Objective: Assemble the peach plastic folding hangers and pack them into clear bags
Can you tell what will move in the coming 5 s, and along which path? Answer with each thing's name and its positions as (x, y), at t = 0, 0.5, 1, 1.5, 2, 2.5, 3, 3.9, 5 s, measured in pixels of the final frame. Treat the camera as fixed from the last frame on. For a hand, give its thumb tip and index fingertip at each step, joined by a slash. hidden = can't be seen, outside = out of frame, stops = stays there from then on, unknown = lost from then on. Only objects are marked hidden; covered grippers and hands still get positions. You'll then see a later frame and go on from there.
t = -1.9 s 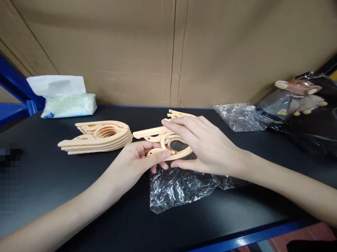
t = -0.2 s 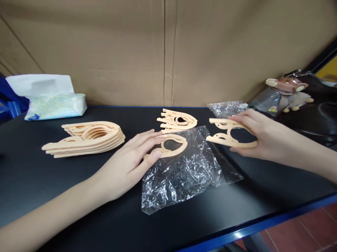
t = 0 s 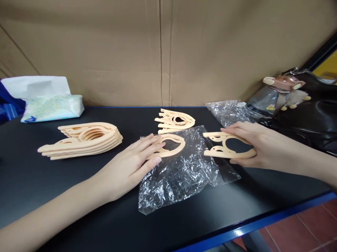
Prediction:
peach folding hanger: (229, 145) (206, 162) (198, 166) (179, 177) (178, 176) (169, 178) (166, 181) stops
peach folding hanger: (176, 118) (176, 118) (176, 118) (176, 118) (176, 118) (176, 118) (176, 118) (173, 118) (156, 150)
left hand: (161, 157)/(167, 144) (161, 161)/(167, 148) (164, 204)/(170, 152) (164, 206)/(171, 151) (166, 196)/(170, 152) (166, 200)/(171, 154) (166, 204)/(172, 154) (165, 197)/(170, 149) (159, 149)/(166, 156)
right hand: (230, 154)/(221, 132) (214, 176)/(201, 144) (221, 165)/(205, 137) (202, 169)/(194, 144) (214, 162)/(202, 152) (231, 172)/(199, 165) (190, 123)/(189, 110) (177, 127)/(170, 103) (167, 164)/(143, 132)

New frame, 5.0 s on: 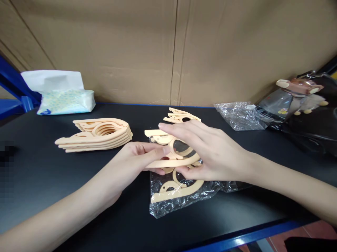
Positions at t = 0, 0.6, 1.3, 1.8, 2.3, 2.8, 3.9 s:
clear plastic bag: (190, 193) (196, 172) (193, 172) (191, 173) (190, 173) (190, 172) (187, 174)
peach folding hanger: (173, 148) (249, 147) (199, 150) (194, 148) (188, 148) (177, 148) (174, 147)
left hand: (173, 147)/(179, 154) (171, 151)/(174, 141) (161, 139)/(162, 136) (161, 140)/(164, 132) (163, 143)/(167, 135) (175, 164)/(172, 140) (171, 160)/(172, 134)
right hand: (181, 162)/(160, 129) (249, 155)/(235, 131) (205, 167)/(198, 135) (205, 164)/(197, 129) (201, 162)/(197, 127) (192, 157)/(190, 126) (193, 149)/(189, 130)

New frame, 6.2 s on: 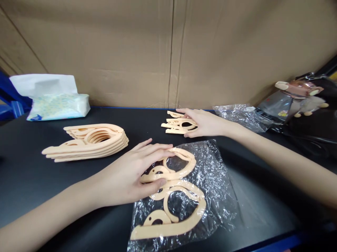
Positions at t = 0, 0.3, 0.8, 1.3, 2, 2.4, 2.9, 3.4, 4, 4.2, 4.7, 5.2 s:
clear plastic bag: (187, 195) (185, 189) (184, 180) (182, 183) (183, 182) (185, 180) (185, 179) (185, 180) (184, 175) stops
peach folding hanger: (180, 124) (194, 119) (242, 163) (212, 177) (194, 185) (185, 188) (176, 191) (175, 192) (171, 187) stops
peach folding hanger: (177, 119) (177, 119) (177, 119) (177, 119) (177, 119) (177, 119) (177, 119) (177, 119) (177, 119) (177, 119) (177, 121) (199, 115)
left hand: (164, 179)/(177, 155) (164, 174)/(174, 151) (164, 167)/(177, 147) (162, 169)/(180, 153) (173, 225)/(185, 159) (172, 212)/(184, 161) (173, 216)/(185, 161) (176, 216)/(187, 160) (177, 212)/(186, 158) (177, 210)/(186, 156) (177, 210)/(186, 158) (179, 207)/(186, 156)
right hand: (185, 136)/(175, 110) (197, 131)/(192, 100) (248, 175)/(230, 134) (226, 189)/(207, 147) (213, 198)/(199, 152) (213, 185)/(202, 152) (210, 187)/(202, 173) (199, 204)/(190, 171) (210, 144)/(199, 127) (195, 123)/(192, 111) (180, 129)/(176, 111) (203, 125)/(199, 100)

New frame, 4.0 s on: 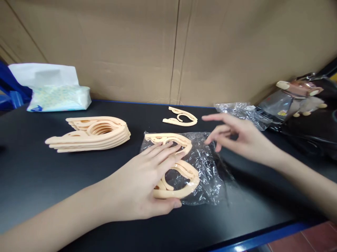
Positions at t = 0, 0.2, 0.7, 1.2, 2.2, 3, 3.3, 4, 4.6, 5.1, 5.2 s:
peach folding hanger: (180, 117) (180, 117) (179, 116) (202, 110) (204, 157) (190, 152) (190, 153) (183, 154) (175, 152) (172, 151) (172, 151)
left hand: (178, 202)/(187, 152) (178, 201)/(188, 150) (178, 200)/(188, 151) (180, 198)/(188, 150) (169, 147)/(168, 138) (174, 168)/(173, 142) (173, 168)/(172, 142) (175, 168)/(172, 141) (175, 167)/(172, 140) (176, 166)/(173, 138) (176, 166)/(173, 135)
right hand: (211, 138)/(201, 122) (197, 118)/(194, 107) (182, 124)/(177, 107) (204, 121)/(201, 95) (213, 170)/(200, 136) (207, 156)/(202, 127) (214, 155)/(207, 127) (212, 153)/(205, 135) (215, 161)/(201, 136) (210, 182)/(201, 133) (212, 175)/(202, 130)

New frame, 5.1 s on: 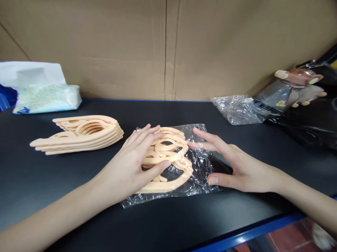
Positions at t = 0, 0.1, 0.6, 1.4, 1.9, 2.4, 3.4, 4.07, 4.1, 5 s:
clear plastic bag: (175, 165) (175, 165) (179, 160) (183, 167) (169, 168) (163, 170) (157, 168) (160, 167) (160, 167) (169, 108)
peach folding hanger: (166, 176) (166, 176) (166, 176) (166, 176) (166, 176) (166, 176) (154, 180) (155, 176) (155, 176) (165, 132)
peach folding hanger: (165, 148) (166, 148) (165, 151) (165, 151) (165, 151) (165, 151) (156, 151) (158, 151) (158, 151) (167, 103)
left hand: (169, 163)/(166, 135) (170, 163)/(166, 132) (184, 202)/(195, 163) (192, 223)/(201, 182) (194, 227)/(200, 185) unknown
right hand: (205, 179)/(194, 128) (207, 172)/(195, 125) (209, 133)/(208, 116) (205, 123)/(201, 111) (177, 126)/(176, 114) (172, 125)/(168, 124) (172, 173)/(160, 146) (175, 186)/(160, 146) (176, 188)/(160, 146) (206, 151)/(189, 135)

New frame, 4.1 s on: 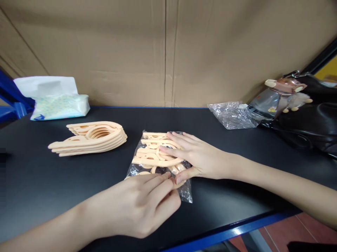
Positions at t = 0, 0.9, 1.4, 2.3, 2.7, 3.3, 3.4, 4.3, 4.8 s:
clear plastic bag: (160, 166) (168, 114) stops
clear plastic bag: (233, 115) (233, 115) (233, 115) (231, 155) (194, 167) (185, 179) (186, 179) (177, 169) (171, 171)
peach folding hanger: (155, 174) (164, 136) (167, 121) stops
peach folding hanger: (158, 153) (166, 110) stops
left hand: (168, 195)/(172, 196) (175, 124)/(181, 123) (176, 138)/(175, 131) (181, 179)/(193, 158) (179, 178)/(184, 156) (169, 172)/(179, 149) (169, 172)/(180, 150) (162, 165)/(168, 144) (143, 144)/(155, 134)
right hand: (174, 185)/(160, 148) (200, 152)/(187, 138) (212, 125)/(211, 115) (232, 146)/(229, 150) (212, 160)/(207, 158) (210, 134)/(208, 138) (209, 133)/(208, 138) (212, 159)/(202, 149) (213, 186)/(205, 178)

